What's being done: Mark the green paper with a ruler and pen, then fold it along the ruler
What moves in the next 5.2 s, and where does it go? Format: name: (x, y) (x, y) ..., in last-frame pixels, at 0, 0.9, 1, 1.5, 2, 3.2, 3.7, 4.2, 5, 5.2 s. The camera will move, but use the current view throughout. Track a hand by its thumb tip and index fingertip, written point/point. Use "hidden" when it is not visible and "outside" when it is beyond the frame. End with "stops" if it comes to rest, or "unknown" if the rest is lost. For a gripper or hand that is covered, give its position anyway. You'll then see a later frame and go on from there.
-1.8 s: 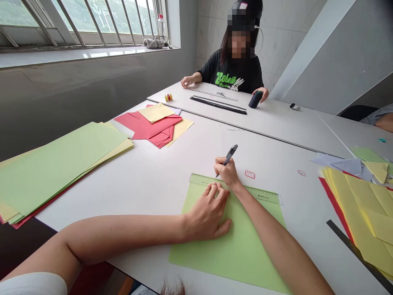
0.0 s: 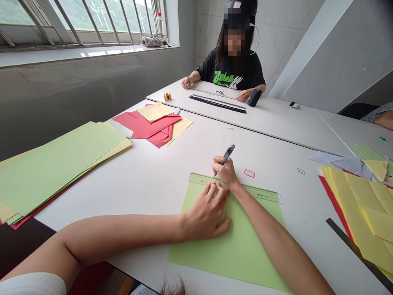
black and silver pen: (226, 158) (226, 158) (226, 158) (228, 158) (254, 152) (249, 162) stops
right hand: (216, 170)/(222, 171) (215, 169)/(223, 171) (216, 170)/(223, 171) (216, 167)/(223, 169) (236, 153)/(237, 155) (232, 166)/(233, 165) (238, 172)/(245, 174) stops

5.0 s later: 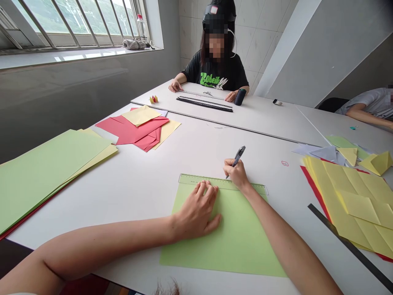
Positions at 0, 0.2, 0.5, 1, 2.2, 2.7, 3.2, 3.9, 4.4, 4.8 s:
black and silver pen: (236, 161) (236, 161) (236, 161) (236, 160) (237, 160) (248, 155) (262, 157) (263, 164) stops
right hand: (226, 171)/(233, 173) (226, 171)/(233, 173) (226, 171)/(233, 173) (226, 171)/(233, 173) (227, 170)/(233, 172) (235, 162)/(241, 164) (245, 160)/(247, 161) (249, 171)/(254, 175) stops

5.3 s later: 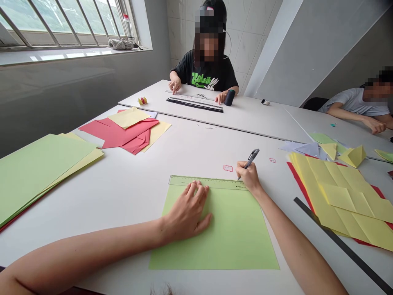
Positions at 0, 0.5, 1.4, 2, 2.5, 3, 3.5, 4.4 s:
black and silver pen: (249, 163) (249, 163) (248, 163) (248, 163) (248, 163) (249, 163) (252, 162) (275, 161)

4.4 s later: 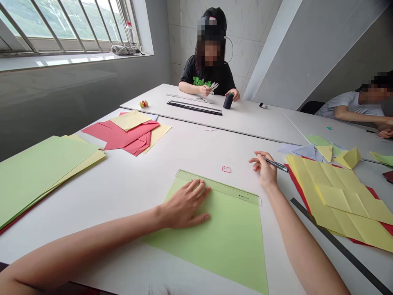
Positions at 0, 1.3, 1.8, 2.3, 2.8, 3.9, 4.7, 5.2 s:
black and silver pen: (272, 162) (220, 192) (232, 187) (237, 192) stops
clear plastic ruler: (216, 187) (221, 197) (236, 185) (241, 184) (236, 180) stops
green paper sheet: (211, 221) (192, 216) (185, 215) (187, 224) stops
left hand: (210, 218)/(211, 190) (196, 196)/(208, 189) (195, 199)/(203, 176) (200, 198)/(207, 183) stops
right hand: (258, 155)/(256, 154) (210, 193)/(203, 179) (228, 184)/(218, 177) (228, 183)/(224, 179) stops

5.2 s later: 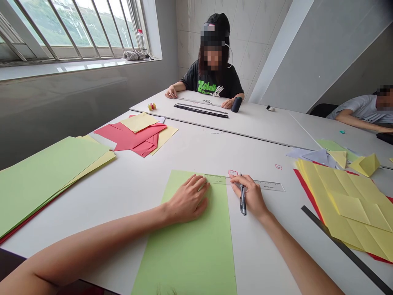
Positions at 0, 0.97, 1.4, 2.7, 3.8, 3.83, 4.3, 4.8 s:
black and silver pen: (243, 195) (255, 159) (220, 154) (215, 157) (215, 157) (215, 157) (215, 157) (220, 156)
right hand: (233, 185)/(230, 184) (242, 148)/(236, 150) (209, 162)/(215, 163) (207, 167)/(212, 168) (206, 168)/(212, 168) (206, 168)/(212, 168) (206, 167)/(212, 168) (209, 161)/(214, 164)

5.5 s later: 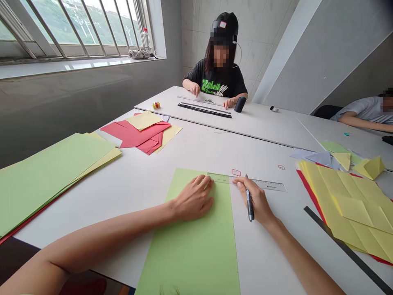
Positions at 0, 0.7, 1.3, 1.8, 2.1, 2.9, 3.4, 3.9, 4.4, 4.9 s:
black and silver pen: (249, 200) (232, 203) (228, 207) (228, 208) stops
clear plastic ruler: (247, 182) (235, 183) (235, 182) (231, 180) stops
green paper sheet: (196, 225) (210, 227) (217, 223) stops
left hand: (213, 200)/(216, 186) (199, 206)/(204, 190) (206, 202)/(208, 186) (208, 202)/(209, 186) (207, 202)/(209, 186) (208, 202)/(209, 185) (208, 202)/(209, 185) (208, 202)/(210, 185) (208, 202)/(209, 185) (211, 200)/(209, 180)
right hand: (240, 185)/(234, 183) (225, 190)/(221, 189) (223, 193)/(217, 190) (222, 195)/(216, 189) stops

